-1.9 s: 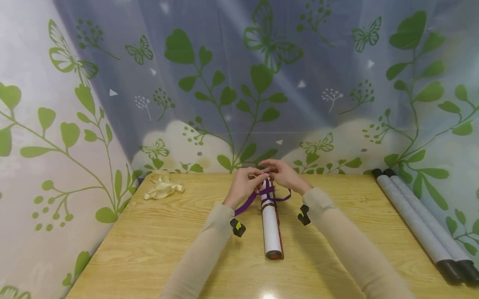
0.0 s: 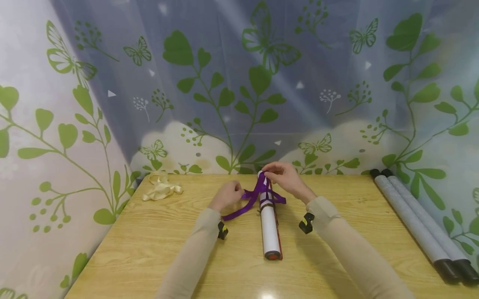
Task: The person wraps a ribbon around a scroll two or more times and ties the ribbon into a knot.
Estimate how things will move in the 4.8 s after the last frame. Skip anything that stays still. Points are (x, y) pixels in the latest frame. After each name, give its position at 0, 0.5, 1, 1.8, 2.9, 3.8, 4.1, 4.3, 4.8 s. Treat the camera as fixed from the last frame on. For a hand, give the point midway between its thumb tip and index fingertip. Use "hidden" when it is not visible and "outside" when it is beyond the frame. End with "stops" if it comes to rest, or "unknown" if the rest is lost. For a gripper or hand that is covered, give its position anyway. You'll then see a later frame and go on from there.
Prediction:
purple ribbon: (260, 192) (260, 190) (260, 191) (270, 193) (267, 197) stops
left hand: (242, 191) (240, 174) (244, 175) (275, 192) (265, 182) (259, 173) stops
right hand: (263, 171) (264, 172) (263, 171) (264, 170) (265, 171) (265, 182) (265, 208) (266, 203) (277, 204)

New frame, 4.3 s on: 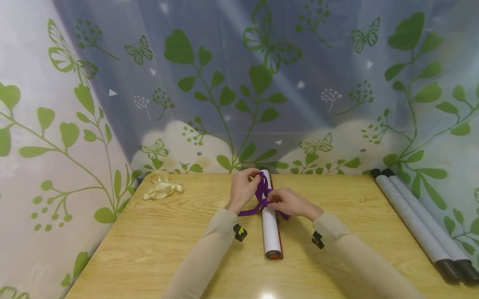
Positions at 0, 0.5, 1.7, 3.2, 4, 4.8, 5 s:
right hand: (267, 203) (277, 204) (271, 196) (274, 195) (281, 193) (282, 196) (275, 193)

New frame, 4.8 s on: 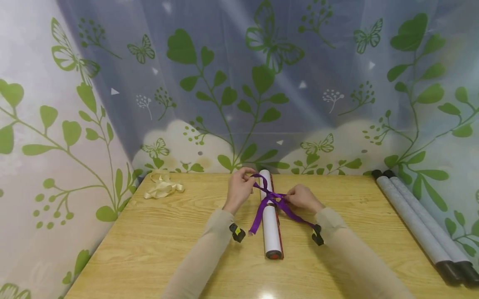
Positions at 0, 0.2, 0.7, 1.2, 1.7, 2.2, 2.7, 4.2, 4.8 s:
left hand: (254, 174) (254, 174) (251, 176) (246, 180) (243, 184) (235, 194) (232, 197) (252, 191) (263, 199)
right hand: (283, 196) (276, 193) (283, 199) (286, 195) (280, 196) (289, 198) (295, 201) (278, 198) (269, 198)

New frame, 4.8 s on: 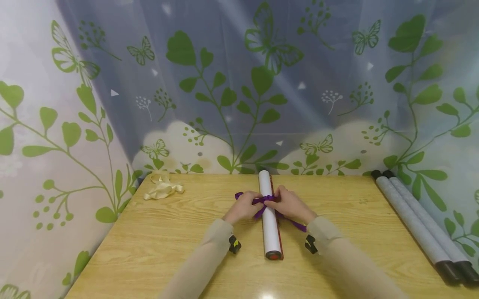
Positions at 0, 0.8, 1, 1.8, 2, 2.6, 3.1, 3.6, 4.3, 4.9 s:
white scroll with red edge: (269, 214) (273, 216) (279, 217) (319, 217) (328, 218) (357, 219) (373, 217) (375, 216) stops
purple ribbon: (268, 200) (269, 203) (274, 203) (313, 205) (321, 205) (350, 207) (364, 205) (366, 204) (370, 203) (373, 202)
left hand: (262, 199) (261, 200) (260, 202) (253, 211) (250, 211) (236, 211) (232, 212) (231, 212) (223, 204) (198, 194)
right hand: (269, 198) (264, 201) (269, 202) (306, 203) (314, 203) (341, 204) (355, 202) (358, 201) unknown

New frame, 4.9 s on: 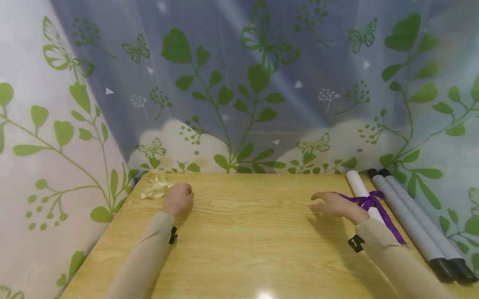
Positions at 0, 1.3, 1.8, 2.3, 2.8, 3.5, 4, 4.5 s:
cream ribbon: (156, 189) (169, 187) (198, 190) (248, 194) (259, 182) (257, 192) (257, 204) (256, 205)
left hand: (195, 193) (209, 182) (245, 188) (252, 194) (229, 189) (207, 192) (213, 205) (192, 202)
right hand: (307, 201) (276, 204) (262, 195) (273, 184) (312, 167) (321, 177) (302, 205) (327, 201)

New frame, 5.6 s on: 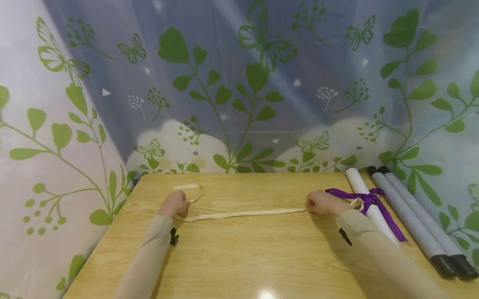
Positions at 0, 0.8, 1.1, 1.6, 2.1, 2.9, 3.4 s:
left hand: (189, 201) (171, 196) (202, 201) (201, 209) (201, 211) (203, 211) (205, 206)
right hand: (306, 205) (311, 205) (311, 205) (313, 206) (318, 210) (318, 202) (345, 192)

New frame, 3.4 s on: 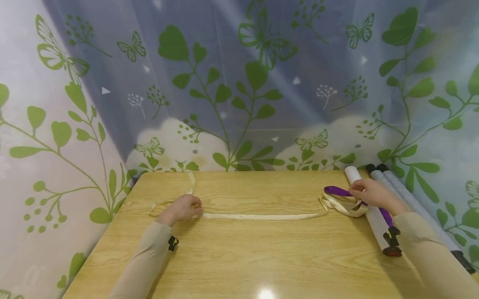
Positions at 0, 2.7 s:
pair of grey scrolls with black caps: (418, 210) (392, 207)
left hand: (205, 204) (222, 200)
right hand: (344, 190) (382, 189)

